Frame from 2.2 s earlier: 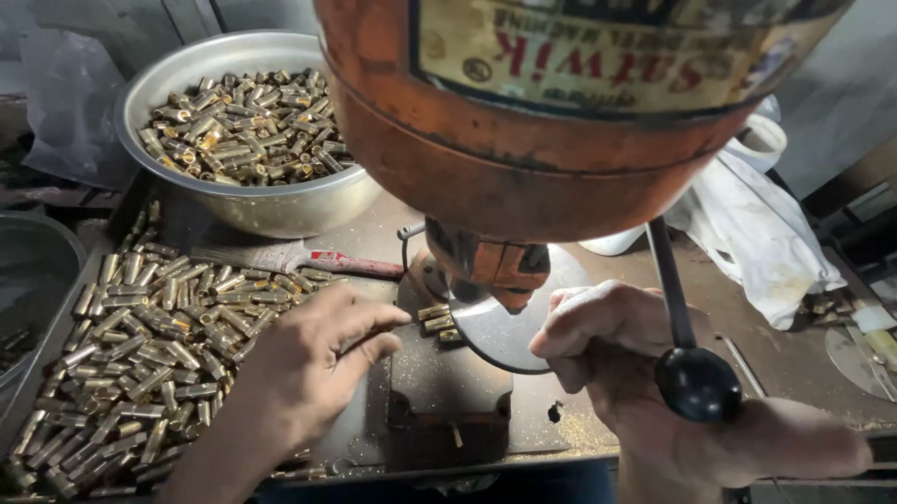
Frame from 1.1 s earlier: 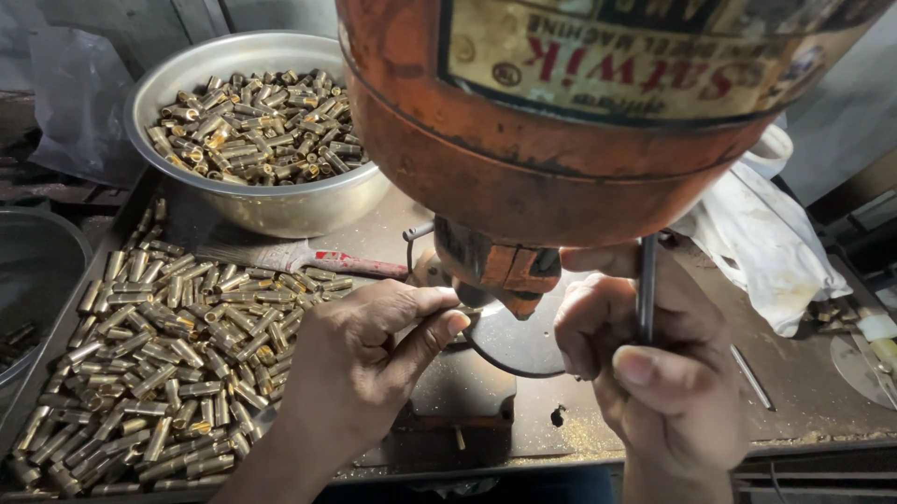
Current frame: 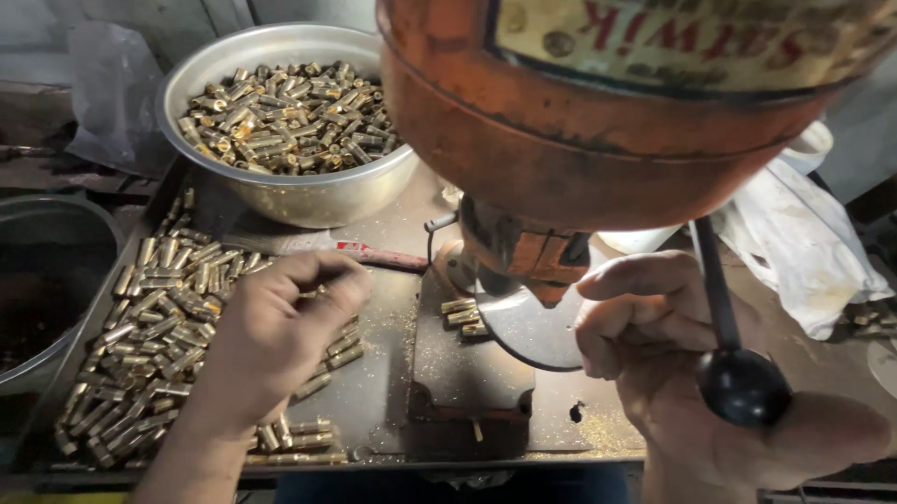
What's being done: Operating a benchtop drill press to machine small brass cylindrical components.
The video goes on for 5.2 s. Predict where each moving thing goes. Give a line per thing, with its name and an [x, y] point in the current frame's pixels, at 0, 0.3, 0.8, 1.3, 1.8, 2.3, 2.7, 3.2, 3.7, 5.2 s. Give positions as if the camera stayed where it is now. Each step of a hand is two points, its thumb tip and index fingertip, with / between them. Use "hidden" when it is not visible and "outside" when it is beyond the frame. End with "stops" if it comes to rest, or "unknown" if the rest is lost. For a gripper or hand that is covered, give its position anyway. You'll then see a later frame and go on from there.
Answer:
drill press feed lever with black ball knob: [730, 350] [730, 353] [723, 350] [724, 348] [677, 333] [662, 328] [678, 336] [665, 327] [695, 343] [727, 355]
handful of small brass cylinders: [315, 294] [338, 306] [375, 326] [465, 296] [477, 305] [479, 307] [480, 306] [481, 307] [480, 306] hidden
left hand: [360, 288]/[366, 288] [352, 370]/[348, 349] [391, 341]/[390, 315] [464, 313]/[465, 287] [474, 320]/[468, 294] [474, 321]/[467, 297] [472, 319]/[466, 295] [474, 321]/[467, 295] [473, 322]/[467, 295] [440, 297]/[424, 277]
right hand: [893, 426]/[623, 282] [801, 388]/[599, 308] [875, 431]/[602, 286] [879, 433]/[623, 286] [709, 382]/[624, 235] [657, 363]/[613, 248] [687, 378]/[608, 246] [655, 365]/[612, 245] [680, 365]/[610, 254] [890, 410]/[610, 274]

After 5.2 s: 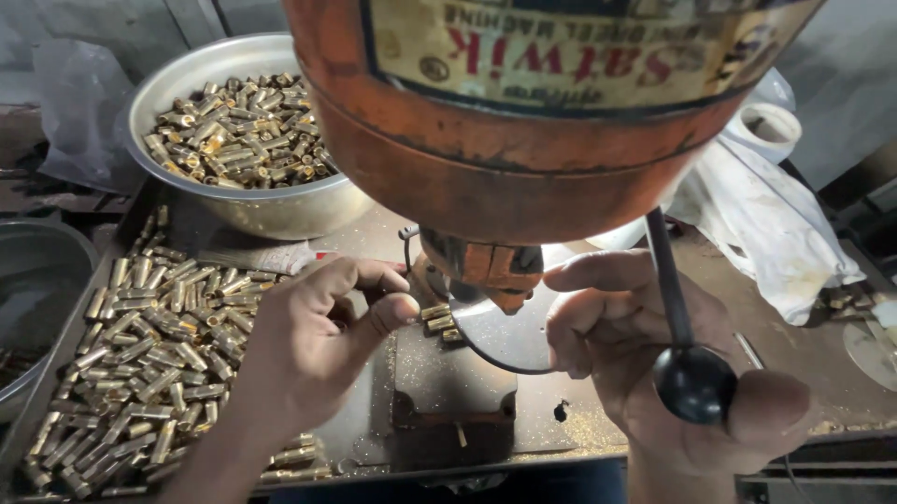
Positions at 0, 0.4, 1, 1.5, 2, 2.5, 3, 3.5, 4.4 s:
drill press feed lever with black ball knob: [683, 347] [681, 340] [635, 331] [621, 306] [675, 335] [678, 330] [678, 334] [666, 331] [686, 339]
handful of small brass cylinders: hidden [430, 298] [381, 331] [380, 332] [291, 349] hidden hidden hidden hidden
left hand: [414, 307]/[399, 287] [436, 313]/[434, 288] [451, 325]/[443, 304] [452, 326]/[447, 307] [280, 285]/[299, 307] [318, 383]/[311, 365] [311, 409]/[308, 386] [317, 403]/[309, 383] [431, 307]/[441, 303]
right hand: [816, 393]/[579, 274] [845, 441]/[572, 272] [626, 361]/[575, 251] [614, 343]/[584, 267] [844, 413]/[561, 263] [840, 402]/[555, 287] [833, 408]/[561, 282] [784, 391]/[562, 279] [834, 403]/[566, 284]

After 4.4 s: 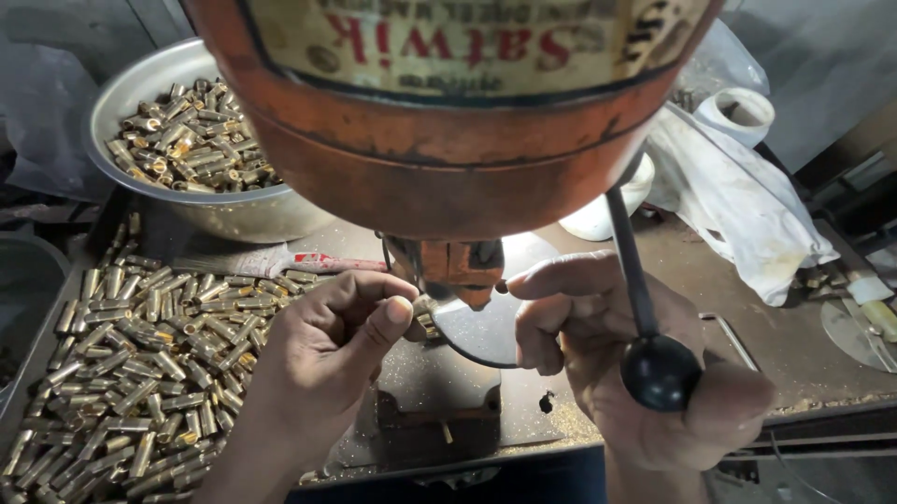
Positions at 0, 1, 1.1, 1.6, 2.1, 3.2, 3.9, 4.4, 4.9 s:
drill press feed lever with black ball knob: [648, 333] [588, 317] [587, 315] [644, 338] [659, 333] [646, 345] [599, 327] [601, 322] [646, 333]
left hand: [402, 309]/[414, 304] [419, 325]/[415, 304] [421, 326]/[417, 306] [415, 327]/[412, 297] [330, 298]/[327, 277] [424, 326]/[419, 305] [427, 336]/[424, 318] [428, 338]/[420, 317] [402, 322]/[400, 308]
right hand: [779, 393]/[537, 282] [576, 343]/[543, 266] [574, 337]/[546, 257] [764, 398]/[554, 258] [782, 394]/[553, 259] [763, 403]/[546, 269] [594, 360]/[548, 258] [593, 353]/[547, 255] [847, 448]/[531, 285]

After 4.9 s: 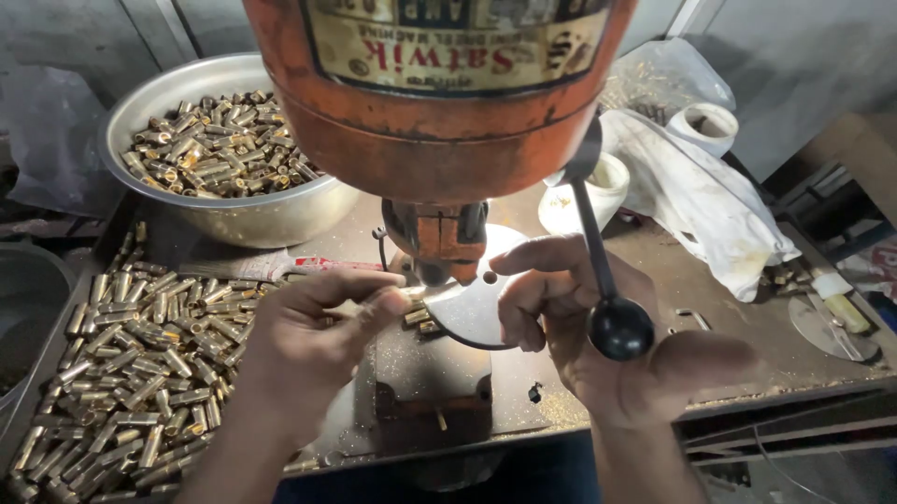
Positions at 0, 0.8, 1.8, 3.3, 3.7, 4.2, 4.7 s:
drill press feed lever with black ball knob: [608, 294] [617, 300] [616, 318] [608, 319] [621, 305] [625, 315] [624, 317]
handful of small brass cylinders: [343, 311] hidden [345, 319] [345, 341] [254, 347] [283, 336] [311, 326]
left hand: [402, 303]/[400, 293] [309, 356]/[301, 333] [389, 323]/[390, 307] [407, 318]/[405, 293] [261, 276]/[268, 291] [336, 350]/[326, 335] [372, 315]/[362, 311]
right hand: [754, 365]/[516, 265] [749, 367]/[535, 284] [737, 374]/[530, 285] [696, 363]/[523, 286] [722, 356]/[532, 257] [726, 366]/[533, 262] [718, 363]/[529, 262]

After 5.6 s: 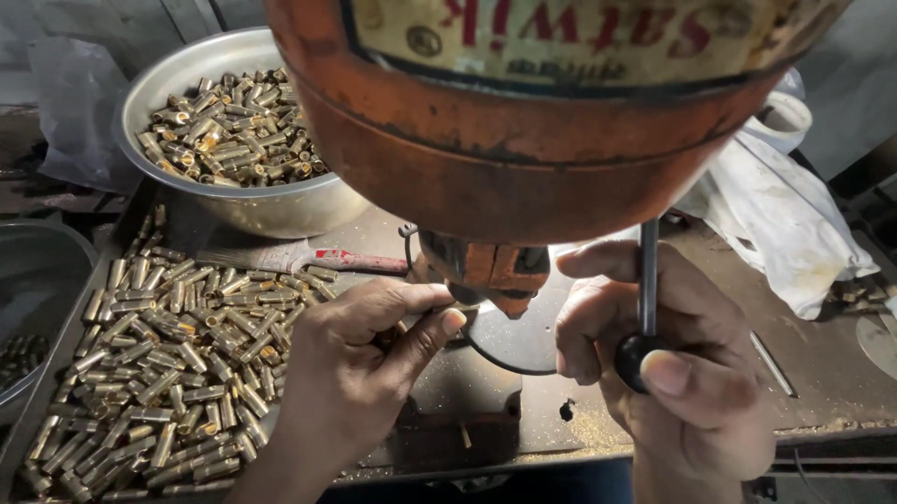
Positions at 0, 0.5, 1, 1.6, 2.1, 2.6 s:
drill press feed lever with black ball knob: [646, 325] [631, 311] [706, 341] [704, 339] [699, 355] [683, 349]
handful of small brass cylinders: [391, 333] [395, 333] [362, 334] [277, 347] hidden hidden
left hand: [453, 320]/[445, 299] [456, 323]/[448, 300] [438, 321]/[432, 295] [296, 295]/[308, 302] [323, 135]/[292, 157] [345, 195]/[326, 156]
right hand: [667, 363]/[576, 258] [634, 345]/[582, 258] [875, 425]/[586, 257] [881, 430]/[585, 263] [870, 435]/[588, 285] [813, 406]/[573, 278]

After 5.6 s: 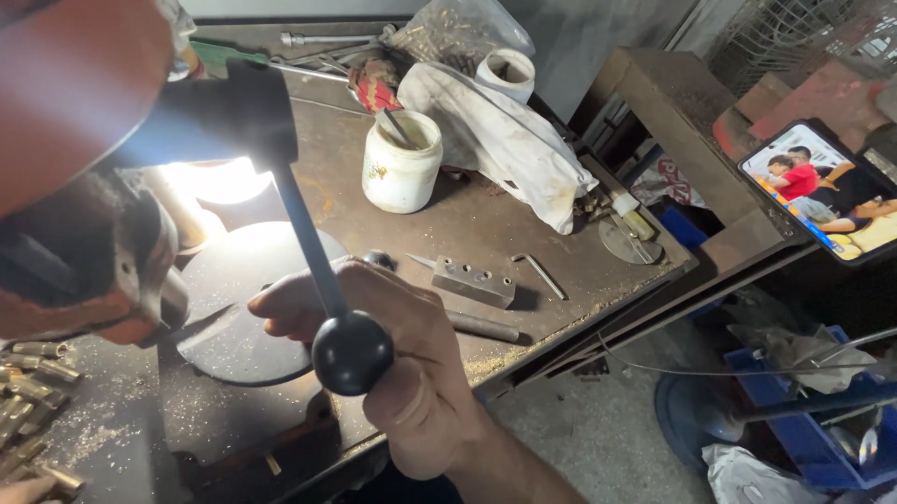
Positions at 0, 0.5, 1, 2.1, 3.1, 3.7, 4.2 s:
drill press feed lever with black ball knob: [336, 311] [343, 327] [342, 328] [355, 329] [347, 308] [401, 308] [394, 307]
right hand: [411, 383]/[276, 304] [424, 423]/[278, 305] [421, 453]/[266, 307] [338, 361]/[317, 284] [339, 346]/[328, 283] [462, 393]/[348, 287] [458, 398]/[342, 289]

